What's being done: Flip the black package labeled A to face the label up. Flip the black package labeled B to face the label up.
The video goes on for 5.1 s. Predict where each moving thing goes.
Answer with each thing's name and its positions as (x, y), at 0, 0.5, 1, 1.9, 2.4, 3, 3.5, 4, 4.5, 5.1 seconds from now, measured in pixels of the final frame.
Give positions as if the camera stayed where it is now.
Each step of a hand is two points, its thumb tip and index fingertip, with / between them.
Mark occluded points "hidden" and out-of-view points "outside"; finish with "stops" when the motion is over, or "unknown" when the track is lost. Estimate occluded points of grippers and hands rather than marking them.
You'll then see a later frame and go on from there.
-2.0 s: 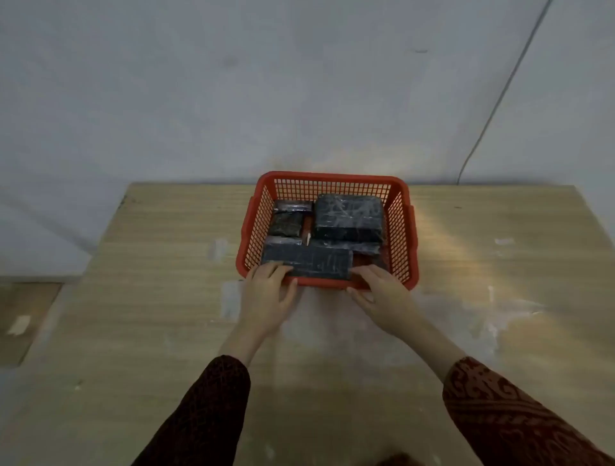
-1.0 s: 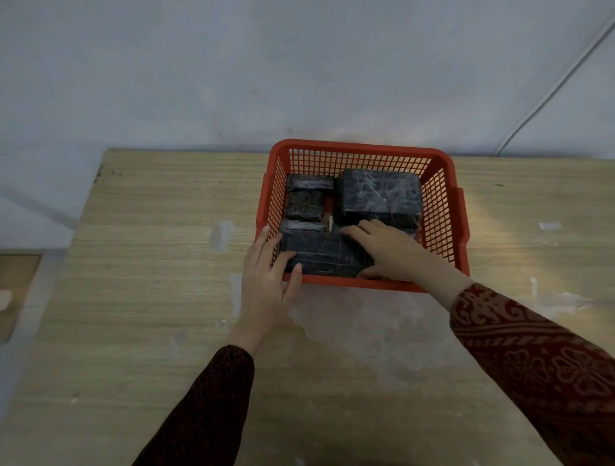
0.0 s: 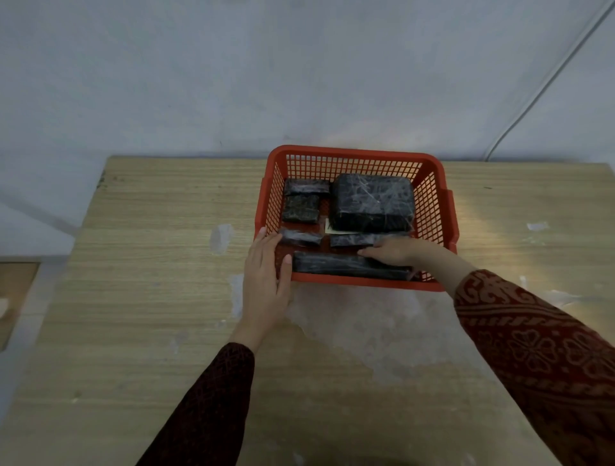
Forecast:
long flat black package labeled A: (350, 265) (353, 253) (359, 248) (339, 255) (331, 255) stops
left hand: (285, 255)/(280, 235) (281, 256)/(283, 239) (283, 259)/(284, 242) (281, 258)/(284, 245) (284, 254)/(285, 240) (283, 233)/(277, 211) stops
right hand: (357, 248)/(366, 245) (376, 250)/(384, 230) (389, 245)/(396, 225) (363, 259)/(362, 234) (367, 237)/(362, 228) (402, 253)/(395, 243) (390, 232)/(384, 224) (382, 239)/(379, 225) (401, 249)/(389, 231) (383, 235)/(381, 225)

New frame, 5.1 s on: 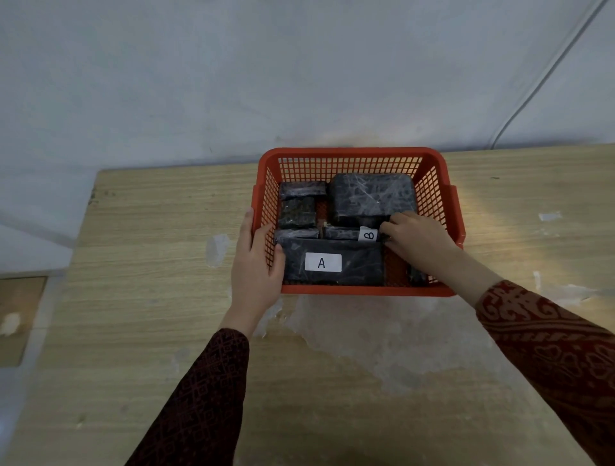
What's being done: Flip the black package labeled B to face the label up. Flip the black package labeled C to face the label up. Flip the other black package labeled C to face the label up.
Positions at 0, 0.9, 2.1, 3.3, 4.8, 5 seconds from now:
narrow black package labeled C: (303, 189) hidden (314, 178) (300, 189) (295, 187) (295, 187)
squarish black package labeled C: (298, 211) (298, 211) (298, 211) (298, 211) (306, 189) (317, 193)
right hand: (384, 237)/(382, 227) (309, 192)/(288, 175) (320, 185)/(320, 172) (307, 193)/(299, 181) (314, 188)/(310, 174) (321, 189)/(309, 183)

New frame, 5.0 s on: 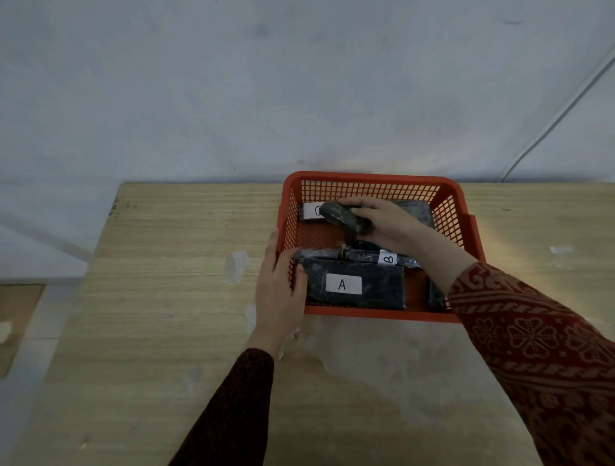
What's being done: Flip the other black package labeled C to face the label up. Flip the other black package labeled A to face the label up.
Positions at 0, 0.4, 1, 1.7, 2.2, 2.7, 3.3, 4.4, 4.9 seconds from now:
squarish black package labeled C: (345, 217) (348, 215) (347, 224) (319, 232) (315, 234) (316, 229) stops
small slim black package labeled A: (318, 254) (318, 254) (318, 254) (318, 254) (318, 254) (318, 254) (316, 236) (326, 241) (315, 254)
left hand: (299, 266)/(300, 249) (299, 265)/(285, 232) (297, 264)/(276, 232) stops
right hand: (347, 213)/(335, 207) (348, 218)/(342, 218) (344, 213)/(345, 216) (312, 230)/(313, 221) (312, 228)/(312, 213) (326, 251)/(326, 240) (327, 234)/(332, 235) (328, 238)/(335, 232) (324, 251)/(333, 241)

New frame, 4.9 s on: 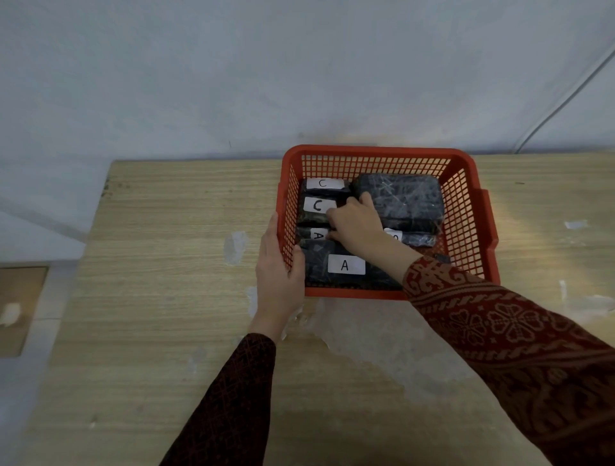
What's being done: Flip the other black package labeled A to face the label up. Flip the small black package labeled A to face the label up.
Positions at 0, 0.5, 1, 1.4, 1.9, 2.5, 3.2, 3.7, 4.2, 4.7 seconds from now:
thin black package labeled B: (396, 237) (396, 237) (396, 237) (396, 237) (396, 237) (396, 237) (396, 237) (396, 237) (396, 237) (384, 238)
large thick black package labeled A: (399, 201) (399, 201) (398, 197) (400, 194) (430, 165) (427, 177) (403, 188) (400, 193) (404, 195) (405, 195)
left hand: (295, 245)/(273, 213) (305, 247)/(295, 214) (384, 196)/(376, 193) (384, 194)/(371, 192) (401, 141)/(373, 146) (387, 175)/(374, 151) (378, 188)/(361, 172) (387, 203)/(365, 179) (385, 204)/(364, 178) (366, 270)/(355, 272)
right hand: (327, 230)/(336, 220) (392, 231)/(386, 217) (420, 201)/(433, 193) (426, 199)/(443, 178) (463, 173)/(477, 144) (498, 183)/(495, 173) (443, 187)/(458, 172) (443, 200)/(443, 178) (431, 249)/(430, 239) (424, 239)/(423, 234)

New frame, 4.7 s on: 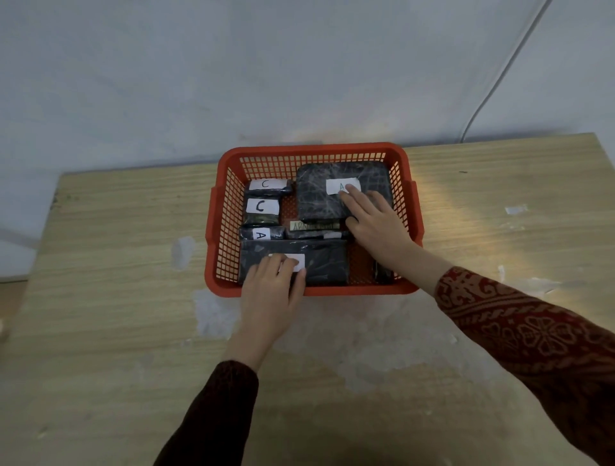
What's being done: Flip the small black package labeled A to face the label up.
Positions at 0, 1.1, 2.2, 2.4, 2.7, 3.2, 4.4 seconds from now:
small short black package labeled A: (383, 273) (383, 273) (373, 255) (375, 248) (378, 255) (368, 267) (367, 266)
left hand: (297, 268)/(291, 270) (293, 268)/(291, 287) (293, 269)/(290, 290) (293, 268)/(290, 290) (294, 269)/(291, 286) (299, 295)/(297, 276) (300, 298)/(299, 277)
right hand: (362, 233)/(360, 229) (364, 247)/(353, 234) (376, 250)/(370, 236) (376, 248)/(364, 231) (371, 259)/(368, 250) stops

